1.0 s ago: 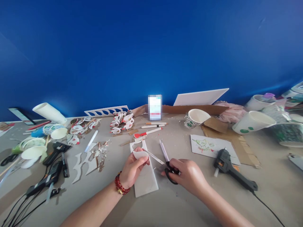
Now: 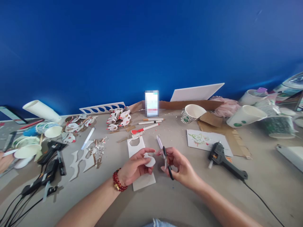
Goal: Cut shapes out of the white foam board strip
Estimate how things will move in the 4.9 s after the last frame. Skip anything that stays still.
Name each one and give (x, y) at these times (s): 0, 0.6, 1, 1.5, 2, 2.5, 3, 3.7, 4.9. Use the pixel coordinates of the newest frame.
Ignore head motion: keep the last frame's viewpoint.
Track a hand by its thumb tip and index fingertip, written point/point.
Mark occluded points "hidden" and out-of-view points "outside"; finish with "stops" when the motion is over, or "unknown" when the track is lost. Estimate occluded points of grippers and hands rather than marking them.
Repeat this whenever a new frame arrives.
black-handled scissors: (166, 161) (169, 155) (169, 155) (167, 156) (164, 160) (164, 160) (164, 161) (165, 158) (166, 158)
white teardrop foam cutout: (150, 161) (156, 162) (156, 163) (156, 167) (142, 159) (138, 157) (138, 158) (140, 159) (141, 157)
left hand: (151, 158)/(154, 151) (158, 168)/(157, 170) (158, 167)/(153, 174) (158, 167)/(159, 164) (142, 158)/(146, 156) (139, 157)/(142, 156) (139, 158)/(142, 157) (141, 159)/(144, 159) (141, 158)/(144, 156)
right hand: (163, 167)/(163, 156) (160, 165)/(167, 157) (161, 165)/(168, 158) (161, 166)/(168, 160) (165, 170)/(171, 166) (167, 167)/(168, 163) (169, 167)/(169, 166) (168, 162)/(171, 164) (168, 162)/(173, 166)

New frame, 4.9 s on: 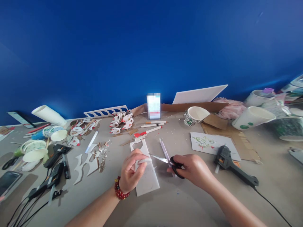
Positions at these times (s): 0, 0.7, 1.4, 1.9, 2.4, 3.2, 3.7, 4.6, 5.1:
white teardrop foam cutout: (144, 161) (155, 164) (159, 169) (155, 164) (145, 157) stops
left hand: (144, 162)/(147, 160) (155, 162)/(151, 162) (158, 169)/(157, 163) (155, 165)/(153, 162) (144, 159)/(145, 155) stops
right hand: (172, 166)/(178, 171) (162, 173)/(165, 170) (166, 166)/(169, 167) (164, 169)/(172, 173) (167, 171)/(178, 174) (167, 168)/(176, 170) (168, 165)/(177, 169) (166, 170)/(178, 174) (165, 168)/(177, 170)

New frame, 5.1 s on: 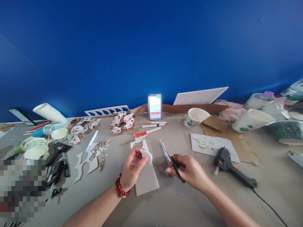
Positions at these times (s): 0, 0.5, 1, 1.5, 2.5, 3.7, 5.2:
white teardrop foam cutout: (147, 156) (154, 165) (160, 169) (161, 171) (162, 172) (158, 168) (143, 158)
left hand: (147, 157)/(145, 154) (155, 164)/(151, 156) (160, 169)/(159, 163) (159, 169)/(159, 164) (159, 169)/(161, 162) (157, 165)/(158, 166) (146, 160)/(148, 160)
right hand: (165, 168)/(176, 171) (161, 175)/(163, 172) (165, 167)/(167, 167) (164, 169)/(167, 167) (164, 172)/(167, 172) (162, 172)/(166, 172) (168, 165)/(176, 169)

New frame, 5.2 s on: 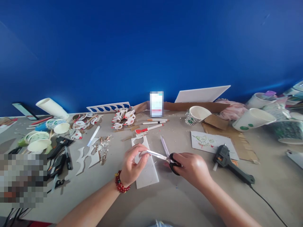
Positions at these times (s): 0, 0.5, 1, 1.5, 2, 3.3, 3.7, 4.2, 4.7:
black-handled scissors: (167, 159) (169, 159) (168, 161) (176, 151) (173, 158) (231, 140) (235, 138) (222, 137) (169, 154)
white teardrop foam cutout: (144, 153) (145, 153) (145, 154) (149, 153) (158, 161) (211, 129) (212, 128) (201, 130) (152, 158)
white foam board strip with one hole: (145, 165) (145, 165) (145, 165) (145, 165) (145, 165) (187, 151) (184, 139) (183, 126) (179, 125)
left hand: (147, 154)/(149, 155) (148, 154)/(151, 155) (148, 155)/(151, 156) (149, 153)/(151, 153) (158, 157)/(157, 158) (178, 181)/(190, 138) (182, 160)/(191, 132) (183, 139)/(184, 124) (151, 157)/(150, 159)
right hand: (168, 160)/(176, 164) (167, 161)/(177, 166) (168, 163)/(177, 165) (168, 157)/(173, 158) (165, 163)/(166, 162) (215, 136)/(210, 136) (220, 134)/(214, 136) (207, 134)/(204, 136) (167, 159)/(169, 158)

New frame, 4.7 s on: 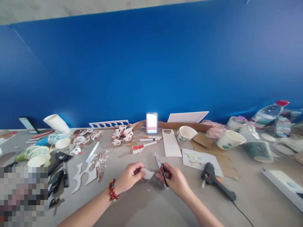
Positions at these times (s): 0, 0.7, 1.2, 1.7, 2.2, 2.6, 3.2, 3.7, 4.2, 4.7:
black-handled scissors: (163, 170) (182, 160) (173, 171) (168, 164) (163, 171) (151, 169) (133, 157) (133, 161) stops
white teardrop foam cutout: (147, 173) (146, 148) (147, 153) (149, 176) (150, 179) stops
lilac pen-shaped tool: (160, 166) (174, 159) (167, 165) (163, 158) (163, 158) (163, 158) (163, 159) (163, 159) (160, 156) (160, 156)
white marker with red cap: (148, 145) (144, 145) (142, 138) stops
left hand: (146, 173)/(146, 174) (148, 151)/(148, 150) (145, 151)/(145, 152) (147, 174)/(149, 172) (152, 185)/(152, 176) (152, 169)/(154, 166) (131, 160)/(131, 162) (132, 161)/(129, 161) (135, 153)/(138, 150) (136, 154)/(139, 151)
right hand: (160, 175)/(163, 174) (174, 162)/(177, 162) (173, 174)/(174, 172) (168, 169)/(173, 168) (159, 175)/(165, 180) (153, 174)/(155, 178) (164, 161)/(163, 156) (165, 163)/(164, 157) (165, 164)/(164, 158) (168, 164)/(164, 159)

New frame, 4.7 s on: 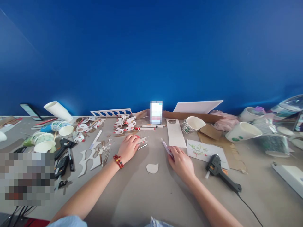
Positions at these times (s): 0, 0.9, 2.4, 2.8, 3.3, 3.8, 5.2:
white teardrop foam cutout: (152, 168) (152, 168) (153, 163) stops
left hand: (139, 143)/(142, 141) (145, 146)/(145, 146) (151, 167)/(151, 161) (151, 167)/(153, 159) (148, 161)/(148, 158) (138, 151)/(140, 151) (144, 139)/(144, 140)
right hand: (172, 154)/(168, 149) (172, 154)/(169, 149) (157, 168)/(154, 161) (156, 167)/(155, 160) (158, 165)/(157, 158) (170, 153)/(169, 148) (167, 156)/(164, 152)

